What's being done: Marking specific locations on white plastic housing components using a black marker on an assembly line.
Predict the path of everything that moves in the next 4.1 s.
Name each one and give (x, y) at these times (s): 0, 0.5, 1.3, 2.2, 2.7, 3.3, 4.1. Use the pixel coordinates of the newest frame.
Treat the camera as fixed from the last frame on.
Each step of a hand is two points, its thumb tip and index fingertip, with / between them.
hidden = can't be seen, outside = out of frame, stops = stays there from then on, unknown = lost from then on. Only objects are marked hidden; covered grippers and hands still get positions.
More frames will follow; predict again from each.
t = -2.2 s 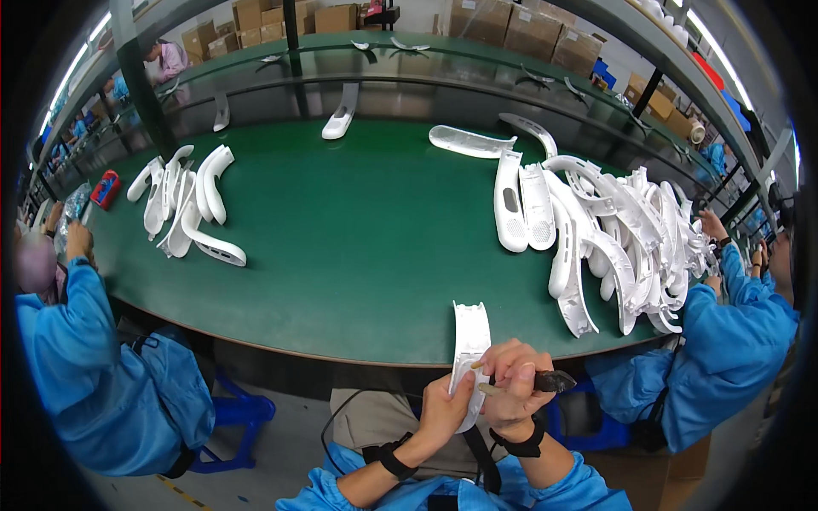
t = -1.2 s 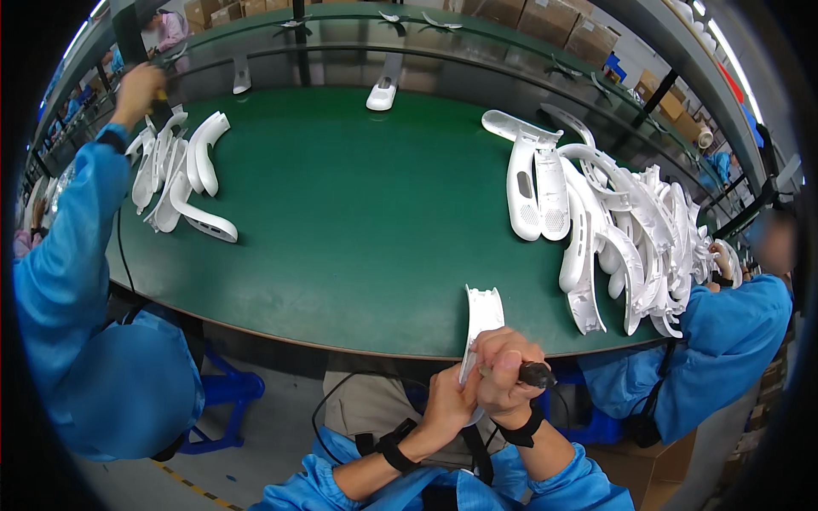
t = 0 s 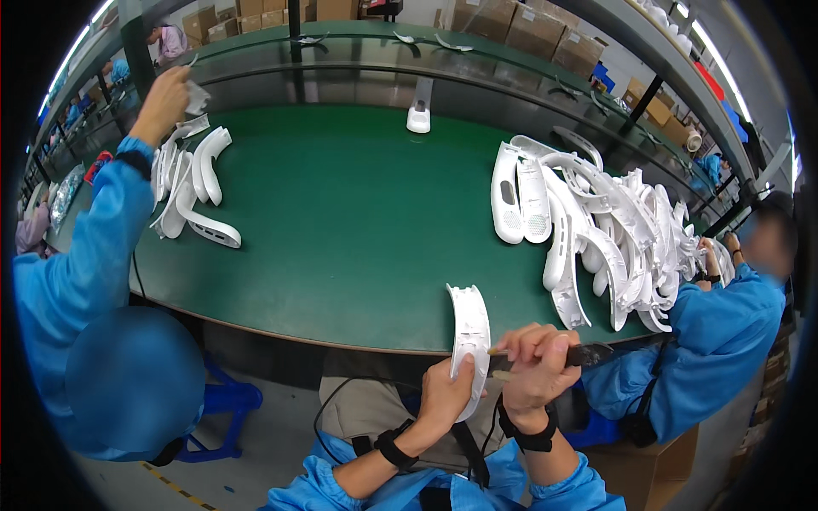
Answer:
black-tipped hand tool with yellow handles: (562, 355) (529, 373) (543, 324) (533, 361) (511, 280) (528, 334) (485, 280)
curved white plastic housing: (470, 347) (469, 339) (469, 339) (432, 363) (476, 358) (462, 354) (457, 361)
left hand: (470, 358)/(477, 370) (473, 361)/(476, 372) (476, 361)/(477, 364) (466, 381)/(458, 328) (475, 381)/(481, 383) (459, 362)/(474, 377) (469, 364)/(484, 377)
right hand: (561, 338)/(543, 349) (520, 354)/(504, 363) (539, 304)/(518, 326) (505, 369)/(501, 367) (502, 299)/(510, 289) (519, 325)/(498, 340) (465, 276)/(467, 306)

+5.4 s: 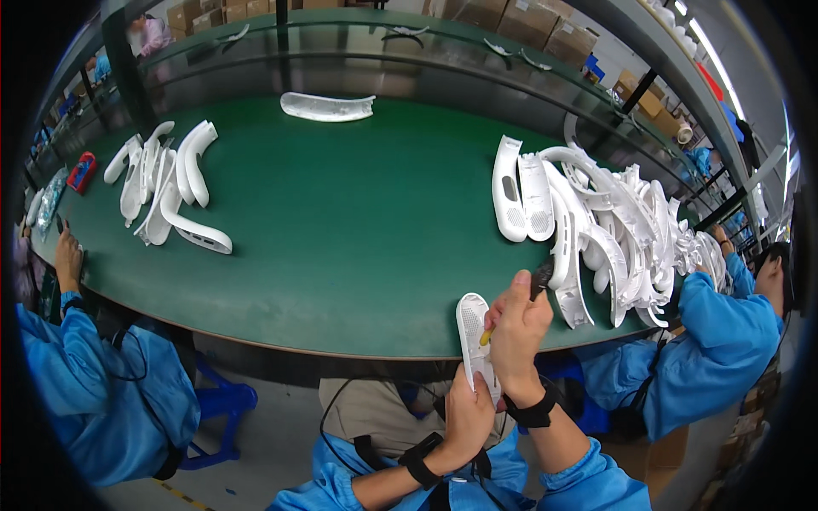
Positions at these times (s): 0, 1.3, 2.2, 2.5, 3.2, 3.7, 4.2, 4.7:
black-tipped hand tool with yellow handles: (529, 291) (627, 138) (613, 182) (611, 176) (619, 151) (626, 129) (639, 104) (585, 230)
curved white plastic housing: (477, 347) (520, 72) (535, 10) (520, 8) (508, 14) (569, 16) hidden hidden
left hand: (477, 371)/(481, 365) (442, 101)/(449, 103) (442, 101)/(461, 97) (434, 98)/(451, 94) (431, 106)/(444, 101) (456, 97)/(467, 94) (480, 206)/(509, 223) (484, 366)/(519, 369)
right hand: (528, 274)/(511, 303) (626, 149)/(629, 146) (610, 192)/(616, 183) (614, 184)/(610, 177) (616, 184)/(620, 185) (623, 113)/(621, 120) (632, 105)/(630, 116) (573, 271)/(572, 267)

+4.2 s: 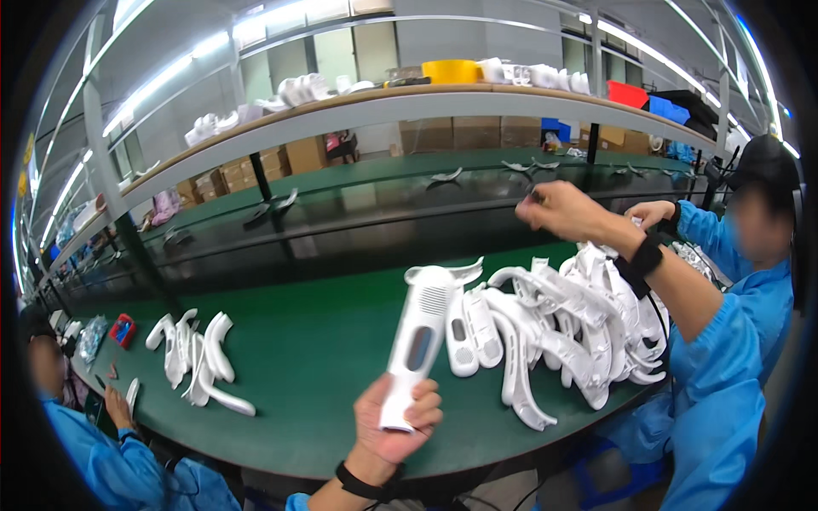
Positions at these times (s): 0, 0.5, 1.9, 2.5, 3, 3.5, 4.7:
black-tipped hand tool with yellow handles: (533, 201) (468, 370) (500, 457) (475, 431) (478, 409) (493, 416) (474, 479)
curved white plastic housing: (417, 347) outside (398, 280) (421, 296) stops
curved white plastic housing: (459, 332) (459, 332) (459, 332) (446, 321) (444, 349) (409, 423) (447, 462)
left hand: (384, 375)/(421, 376) (417, 479)/(454, 479) (425, 300)/(406, 284) (427, 340)/(415, 321) (427, 368)/(413, 344) (392, 421)/(416, 417) (449, 473)/(462, 487)
right hand: (521, 211)/(533, 216) (454, 408)/(476, 397) (500, 463)/(496, 462) (461, 442)/(460, 420) (467, 414)/(465, 397) (483, 417)/(476, 411) (454, 469)/(453, 471)

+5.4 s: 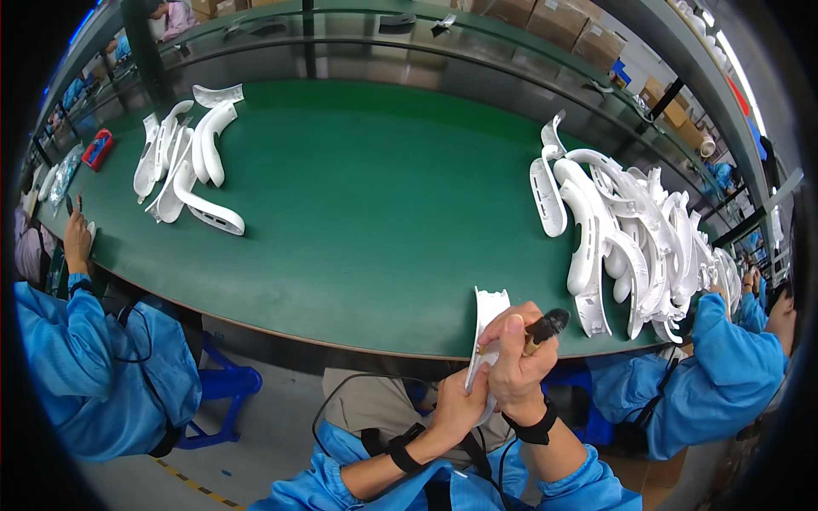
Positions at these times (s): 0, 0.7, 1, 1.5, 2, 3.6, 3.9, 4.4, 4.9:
black-tipped hand tool with yellow handles: (537, 333) (527, 360) (545, 337) (557, 368) (567, 328) (596, 298) (551, 343) (527, 326) (546, 303)
curved white plastic housing: (487, 342) (487, 339) (483, 345) (487, 337) (489, 338) (472, 363) (472, 357) (480, 357) (486, 362)
left hand: (486, 366)/(490, 384) (486, 367)/(485, 382) (483, 364)/(486, 379) (488, 366)/(495, 362) (491, 368)/(496, 373) (477, 375)/(485, 381) (472, 364)/(484, 378) (483, 369)/(492, 381) (483, 368)/(497, 383)
right hand: (512, 316)/(497, 333) (495, 339)/(492, 349) (524, 326)/(512, 338) (546, 351)/(531, 355) (549, 318)/(529, 333) (590, 298)/(567, 308) (537, 343)/(513, 346) (510, 326)/(496, 334) (536, 306)/(513, 305)

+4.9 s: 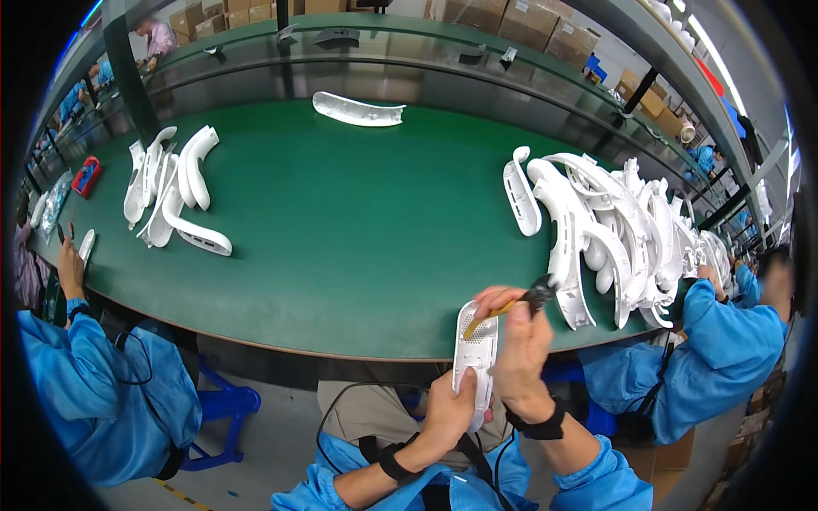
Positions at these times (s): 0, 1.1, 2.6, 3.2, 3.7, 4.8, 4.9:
black-tipped hand tool with yellow handles: (524, 299) (555, 336) (539, 354) (545, 336) (544, 333) (521, 321) (575, 340)
curved white plastic housing: (474, 362) (476, 361) (474, 355) (477, 354) (476, 355) (486, 351) (511, 369)
left hand: (471, 368)/(487, 381) (474, 366)/(488, 374) (475, 368)/(482, 372) (482, 370)/(487, 371) (476, 370)/(482, 368) (469, 368)/(474, 364) (464, 371)/(468, 360)
right hand: (513, 302)/(492, 303) (533, 328)/(523, 351) (524, 340)/(511, 354) (539, 317)/(520, 336) (541, 317)/(520, 342) (505, 302)/(496, 318) (570, 321)/(542, 342)

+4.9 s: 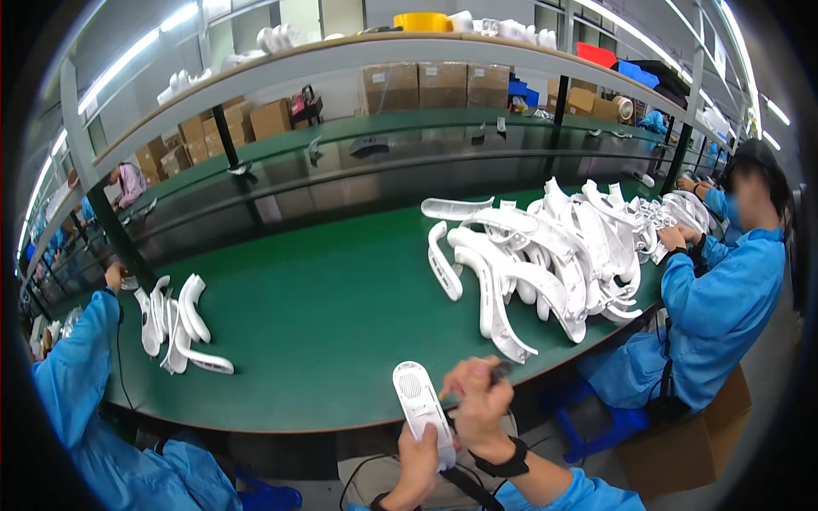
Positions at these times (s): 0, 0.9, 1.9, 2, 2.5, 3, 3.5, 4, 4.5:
black-tipped hand tool with yellow handles: (491, 376) (520, 377) (463, 435) (452, 432) (454, 462) (491, 447) (471, 416) (456, 418) (450, 409)
curved white plastic housing: (423, 411) (407, 206) stops
curved white plastic housing: (442, 262) (424, 259) (395, 384) (395, 380) (425, 411) (423, 411) (426, 409) (428, 406) (432, 402)
left hand: (430, 423)/(434, 415) (424, 250)/(415, 254) (406, 410)/(404, 402) (411, 411)/(411, 406) (424, 429)/(436, 423) (428, 417)/(445, 424) (431, 416)/(446, 423) stops
right hand: (476, 363)/(464, 385) (508, 366)/(497, 393) (444, 428)/(444, 426) (437, 430)/(438, 425) (438, 462)/(441, 458) (468, 452)/(472, 450) (452, 406)/(454, 418) (435, 407)/(442, 418) (428, 396)/(436, 411)

